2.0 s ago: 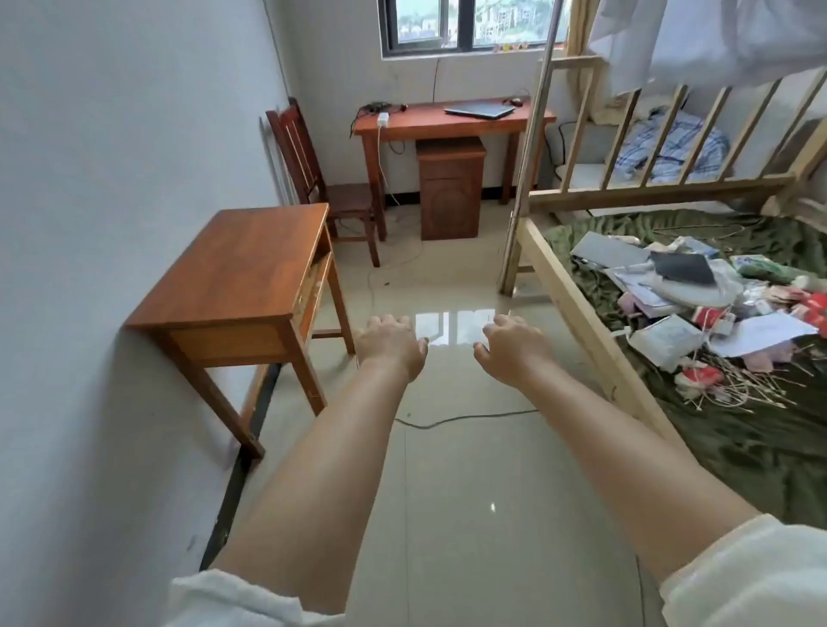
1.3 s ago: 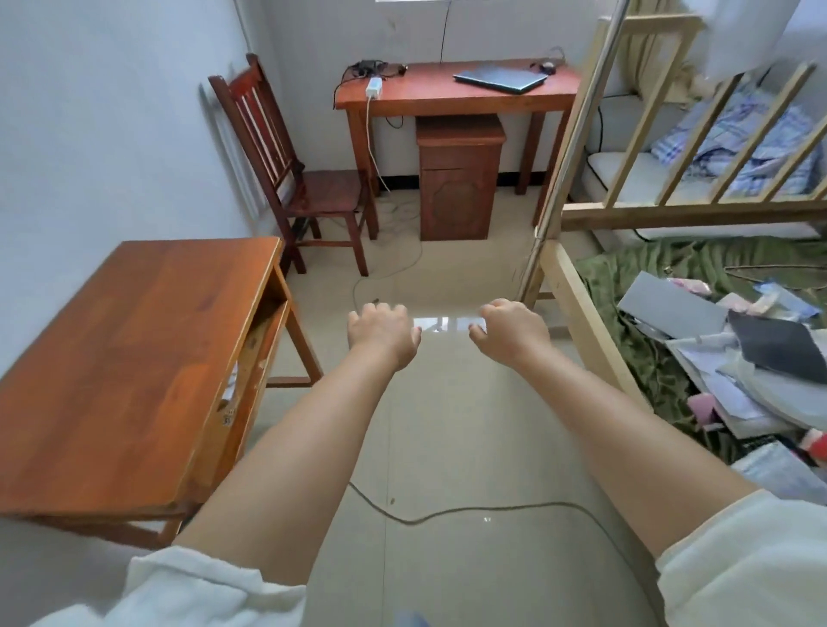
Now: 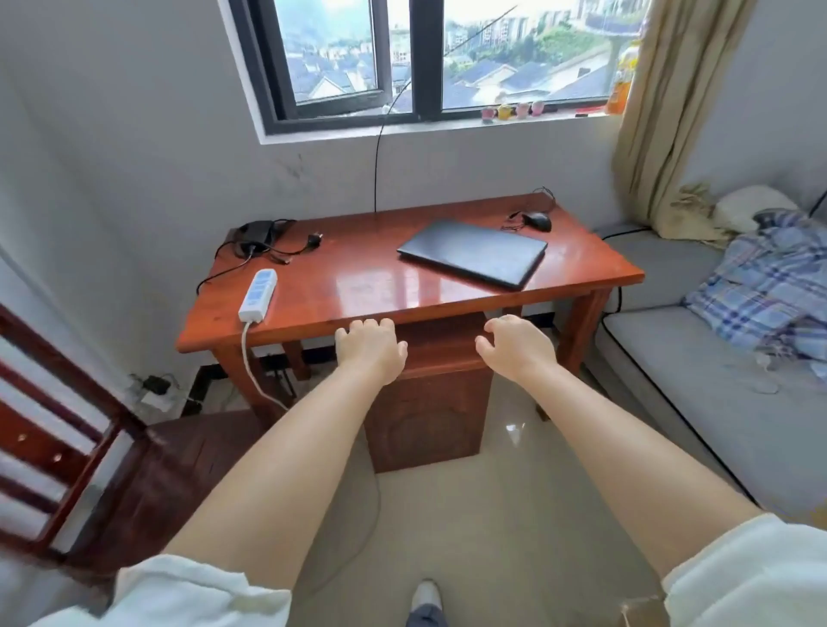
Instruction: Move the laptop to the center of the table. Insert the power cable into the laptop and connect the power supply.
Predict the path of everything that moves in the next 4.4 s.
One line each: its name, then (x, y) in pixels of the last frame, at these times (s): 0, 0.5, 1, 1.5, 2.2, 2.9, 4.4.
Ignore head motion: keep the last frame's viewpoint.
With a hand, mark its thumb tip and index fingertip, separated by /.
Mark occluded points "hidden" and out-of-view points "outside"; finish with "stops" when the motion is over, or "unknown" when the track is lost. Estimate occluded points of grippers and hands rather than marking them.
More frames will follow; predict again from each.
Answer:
black Dell laptop: (473, 251) (473, 251) (470, 252) (465, 256) (409, 259) stops
left hand: (403, 339)/(381, 329) (446, 247)/(434, 245) (436, 241)/(421, 234) (430, 241)/(408, 240) (369, 259)/(339, 265) (389, 255)/(373, 247) (283, 261)/(277, 258)
right hand: (480, 332)/(488, 327) (513, 246)/(519, 256) (516, 256)/(535, 258) (506, 251)/(531, 257) (445, 245)/(463, 242) (452, 248)/(458, 244) (324, 244)/(325, 243)

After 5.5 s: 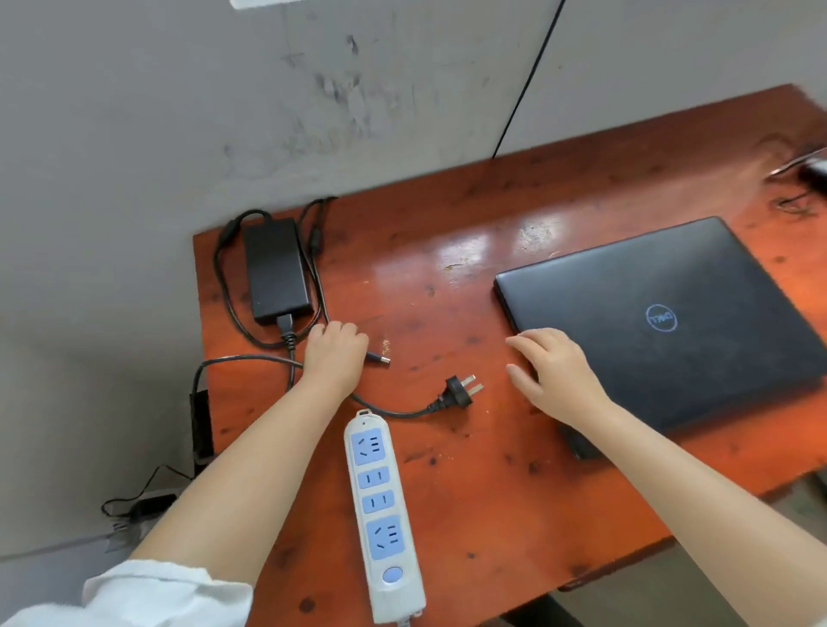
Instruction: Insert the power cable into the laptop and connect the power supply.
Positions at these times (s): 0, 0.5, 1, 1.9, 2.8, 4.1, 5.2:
black charger cable with barrel connector: (373, 358) (471, 303) (484, 301) (493, 300) (485, 300) stops
black power cord with three-pin plug: (455, 393) (455, 393) (455, 393) (455, 393) (456, 392) (359, 457) (358, 452)
left hand: (351, 344)/(357, 337) (460, 298)/(451, 297) (474, 301)/(460, 299) (457, 319)/(462, 317) (449, 415)/(425, 391) (340, 449)/(328, 467) (335, 444)/(338, 420)
right hand: (513, 371)/(512, 346) (576, 353)/(580, 333) (575, 354)/(580, 336) (555, 352)/(572, 320) (556, 344)/(573, 323) (438, 415)/(435, 385) (441, 415)/(436, 386)

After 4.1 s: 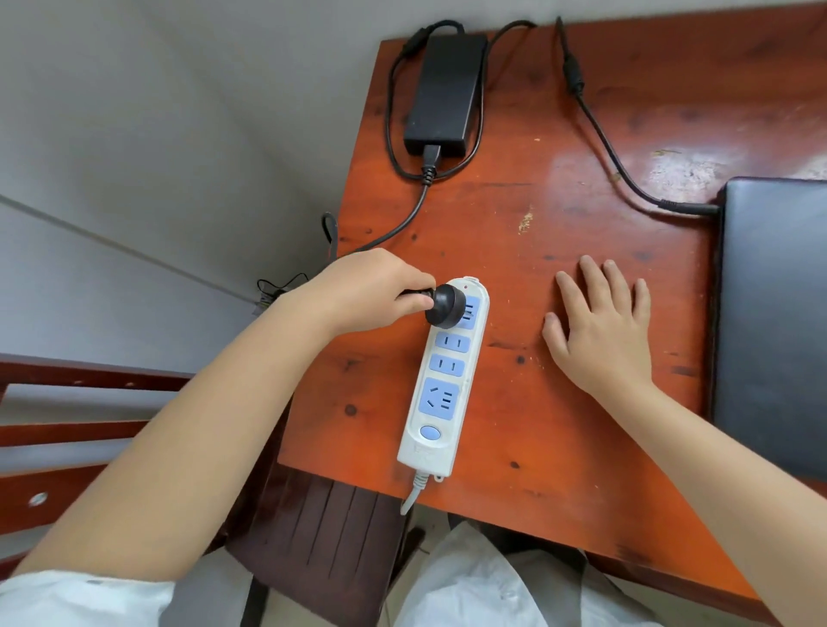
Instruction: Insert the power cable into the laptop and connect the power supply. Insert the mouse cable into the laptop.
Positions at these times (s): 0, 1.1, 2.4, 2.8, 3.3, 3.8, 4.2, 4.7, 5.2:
black power cord with three-pin plug: (445, 305) (441, 301) (459, 306) (463, 308) (469, 312) (455, 308) stops
left hand: (430, 292)/(412, 304) (428, 287)/(441, 269) (455, 300)/(436, 289) (456, 299)/(442, 294) (459, 301)/(449, 294) outside outside outside outside
right hand: (551, 316)/(564, 289) (554, 319)/(565, 291) (556, 321)/(567, 289) (554, 324)/(565, 293) (588, 310)/(591, 261) outside unknown

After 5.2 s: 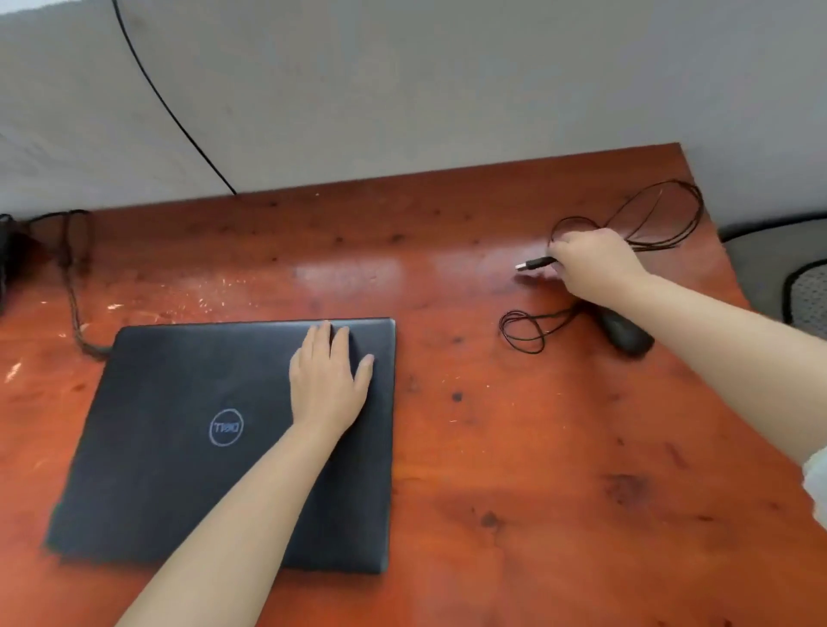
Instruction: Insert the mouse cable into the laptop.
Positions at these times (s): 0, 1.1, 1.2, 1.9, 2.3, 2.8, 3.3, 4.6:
black wired mouse: (624, 330) (624, 330) (624, 330) (624, 330) (624, 330) (624, 330) (624, 330) (572, 409)
black mouse cable with USB plug: (532, 264) (426, 367) (425, 358) (408, 366) (407, 367) (404, 367) (402, 367) (410, 370)
left hand: (364, 355)/(338, 329) (349, 359)/(333, 330) (349, 359)/(334, 331) (350, 359)/(334, 332) (349, 361)/(334, 333) (351, 360)/(336, 333) (349, 362)/(335, 334) (319, 450)/(318, 422)
right hand: (563, 259)/(559, 252) (437, 359)/(437, 359) (435, 345)/(444, 355) (415, 361)/(422, 382) (414, 371)/(414, 363) (429, 394)/(430, 381) (423, 380)/(421, 371) (524, 397)/(600, 324)

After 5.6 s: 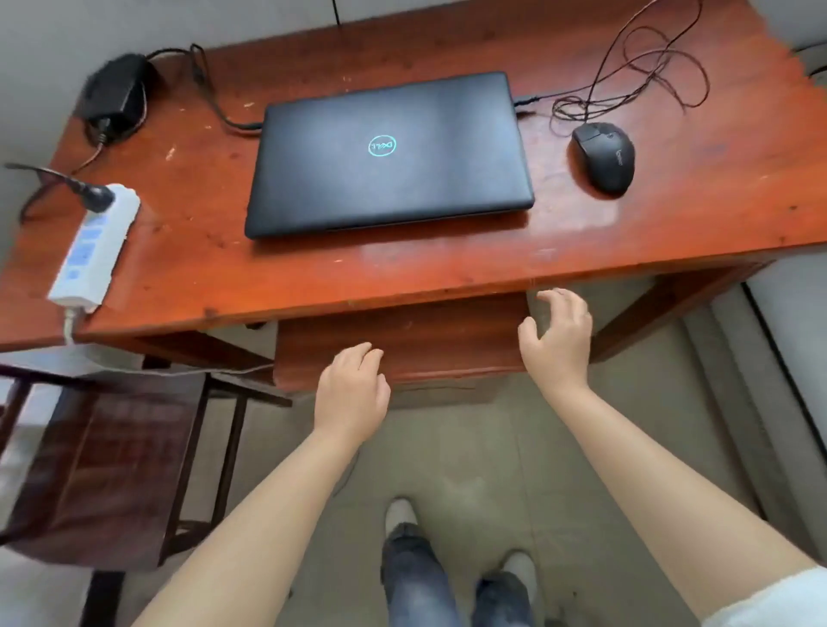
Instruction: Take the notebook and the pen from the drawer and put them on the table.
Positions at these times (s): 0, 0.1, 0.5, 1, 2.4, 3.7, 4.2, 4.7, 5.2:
red-brown wooden drawer: (407, 389) (407, 389) (407, 389) (409, 377) (401, 453) stops
gray ring-bound notebook: hidden hidden hidden hidden (399, 416) (409, 414) (412, 407) (414, 462) (394, 477)
translucent pen: hidden hidden hidden hidden hidden (437, 416) (463, 394) (487, 438) (512, 446)
left hand: (375, 388)/(374, 361) (348, 403)/(341, 376) (324, 432)/(311, 408) (346, 384)/(296, 375) (340, 490)/(321, 469) (371, 416)/(366, 411) (385, 416)/(366, 402) (381, 484)/(382, 446) (336, 480)/(354, 471)
right hand: (530, 322)/(537, 300) (522, 363)/(524, 344) (482, 420)/(497, 405) (472, 366)/(511, 355) (432, 454)/(447, 455) (453, 427)/(453, 432) (449, 418)/(469, 410) (457, 450)/(468, 463) (490, 444)/(486, 456)

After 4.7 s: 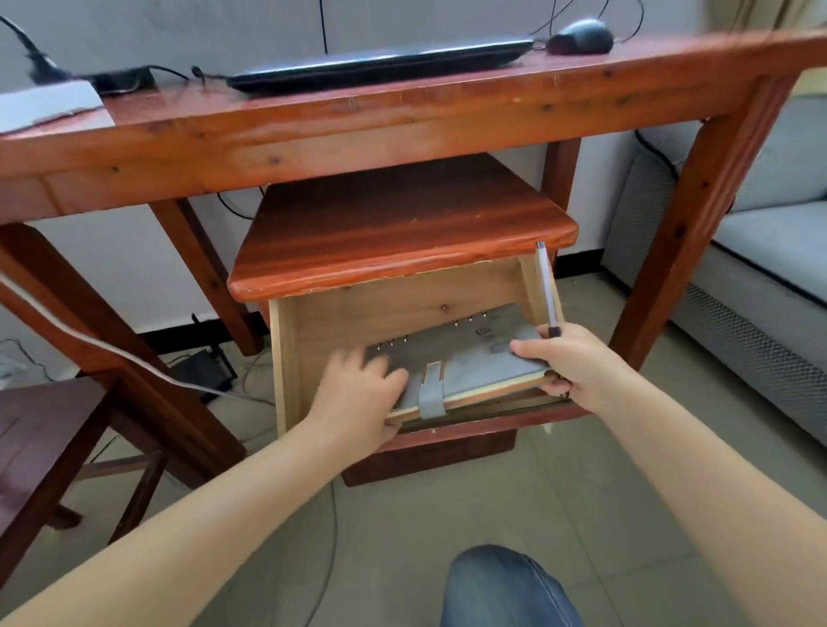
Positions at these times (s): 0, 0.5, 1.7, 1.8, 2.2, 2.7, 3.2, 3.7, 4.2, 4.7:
red-brown wooden drawer: (426, 381) (426, 381) (430, 357) (430, 346) (418, 300) (410, 299) (410, 299) (410, 299) hidden hidden
gray ring-bound notebook: (446, 362) (438, 229) (387, 243) (387, 242) (382, 235) (374, 188) outside outside outside (102, 8)
translucent pen: (548, 295) (592, 255) (432, 390) (430, 377) (408, 341) (440, 339) (356, 24) outside outside (230, 53)
left hand: (392, 444)/(390, 378) (330, 309)/(362, 278) (345, 288)/(348, 257) (348, 289)/(350, 258) (339, 281)/(341, 246) (324, 222)/(316, 212) outside outside (185, 60)/(158, 54) (153, 75)/(158, 100)
right hand: (506, 348)/(528, 349) (558, 277)/(555, 305) (466, 396)/(478, 372) (462, 389)/(475, 362) (437, 334)/(438, 287) (470, 351)/(469, 334) (377, 47)/(369, 57) outside (323, 17)/(310, 2) (235, 53)/(243, 74)

